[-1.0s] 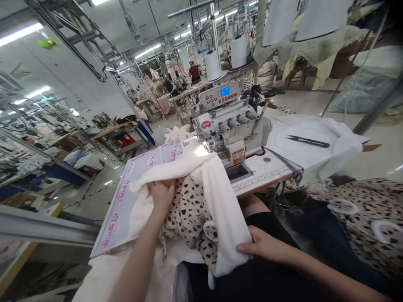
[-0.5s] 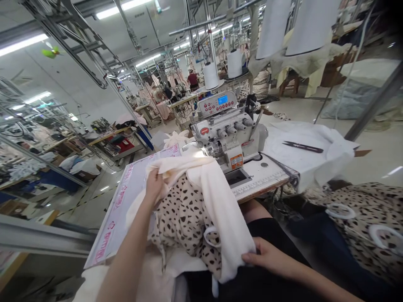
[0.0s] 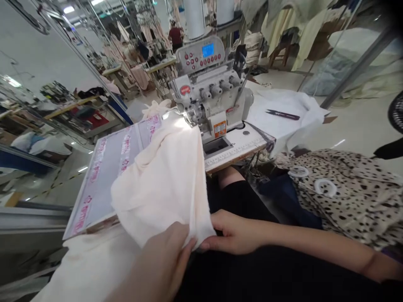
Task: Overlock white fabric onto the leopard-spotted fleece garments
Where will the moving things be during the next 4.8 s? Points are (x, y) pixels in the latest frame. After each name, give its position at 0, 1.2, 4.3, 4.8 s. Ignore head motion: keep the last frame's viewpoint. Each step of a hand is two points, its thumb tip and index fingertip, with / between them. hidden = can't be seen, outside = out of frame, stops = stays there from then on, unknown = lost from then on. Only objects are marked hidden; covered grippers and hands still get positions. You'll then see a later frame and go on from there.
leopard-spotted fleece garment with white lining: (165, 185) (175, 188) (171, 160) (164, 149)
left hand: (188, 246)/(185, 256) (215, 256)/(225, 243) unknown
right hand: (202, 250)/(199, 250) (223, 257)/(224, 248) (225, 169)/(220, 171) (209, 143)/(205, 148)

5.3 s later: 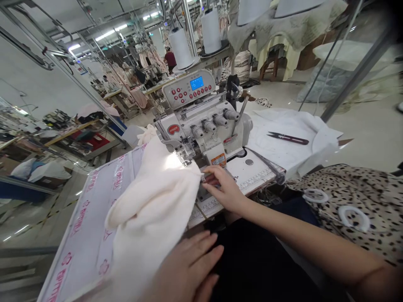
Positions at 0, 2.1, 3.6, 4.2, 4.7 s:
leopard-spotted fleece garment with white lining: (154, 206) hidden (156, 203) (156, 199) (166, 204)
right hand: (205, 185)/(201, 177) (267, 159)/(262, 175) (205, 202)/(217, 207) (200, 202)/(202, 203) (211, 213)/(206, 204)

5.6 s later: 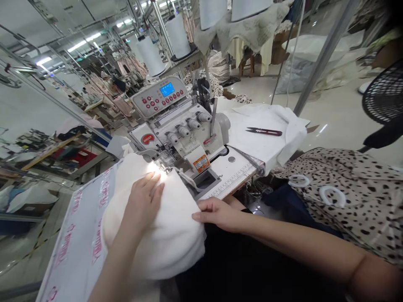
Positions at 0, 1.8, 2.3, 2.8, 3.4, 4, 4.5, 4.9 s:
leopard-spotted fleece garment with white lining: (157, 220) (145, 216) (154, 227) (146, 236) (151, 239) (155, 260) (161, 250) (159, 252)
right hand: (194, 220)/(196, 225) (174, 270)/(178, 260) (202, 290)/(207, 299) (205, 292)/(205, 294) (220, 301)/(220, 288) outside outside outside

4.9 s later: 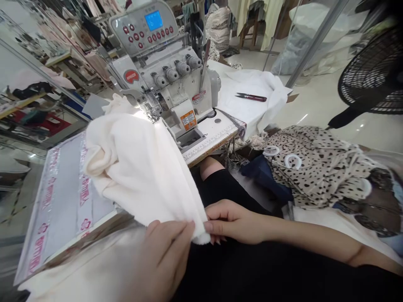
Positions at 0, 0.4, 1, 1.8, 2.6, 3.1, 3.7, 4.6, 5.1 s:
leopard-spotted fleece garment with white lining: (144, 172) (142, 172) (144, 168) (149, 167) (139, 147) (127, 133) (112, 123) (98, 133) (73, 166)
left hand: (182, 239)/(194, 227) (183, 237)/(196, 229) (189, 231)/(198, 230) (154, 137)/(153, 129) (133, 111)/(135, 116) (125, 99)/(129, 100) (150, 142)/(156, 133) (132, 109)/(137, 111) outside
right hand: (204, 229)/(210, 241) (202, 218)/(212, 234) (208, 212)/(208, 234) (215, 200)/(211, 209) (184, 152)/(183, 158) (168, 133)/(164, 135) (165, 133)/(164, 138) (189, 139)/(186, 141) (190, 140)/(187, 143)

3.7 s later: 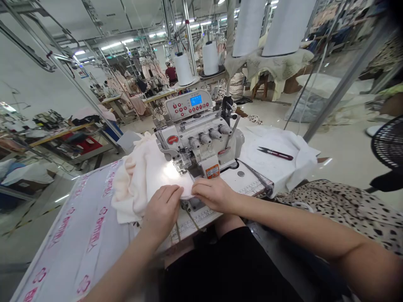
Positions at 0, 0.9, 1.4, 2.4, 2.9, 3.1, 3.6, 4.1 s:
leopard-spotted fleece garment with white lining: (150, 178) (131, 176) (103, 214) outside outside outside hidden outside
left hand: (179, 198)/(186, 189) (164, 156)/(168, 157) (19, 237)/(30, 227) outside outside unknown
right hand: (195, 194)/(193, 196) (214, 192)/(210, 193) (214, 194)/(211, 195) (164, 204)/(152, 203) unknown

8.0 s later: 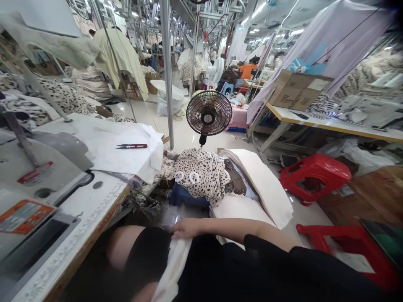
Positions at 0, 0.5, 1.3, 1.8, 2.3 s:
white fleece fabric piece: (173, 267) (118, 290) outside outside outside
right hand: (173, 240)/(170, 235) (172, 236)/(174, 232) (145, 239)/(140, 242) outside outside

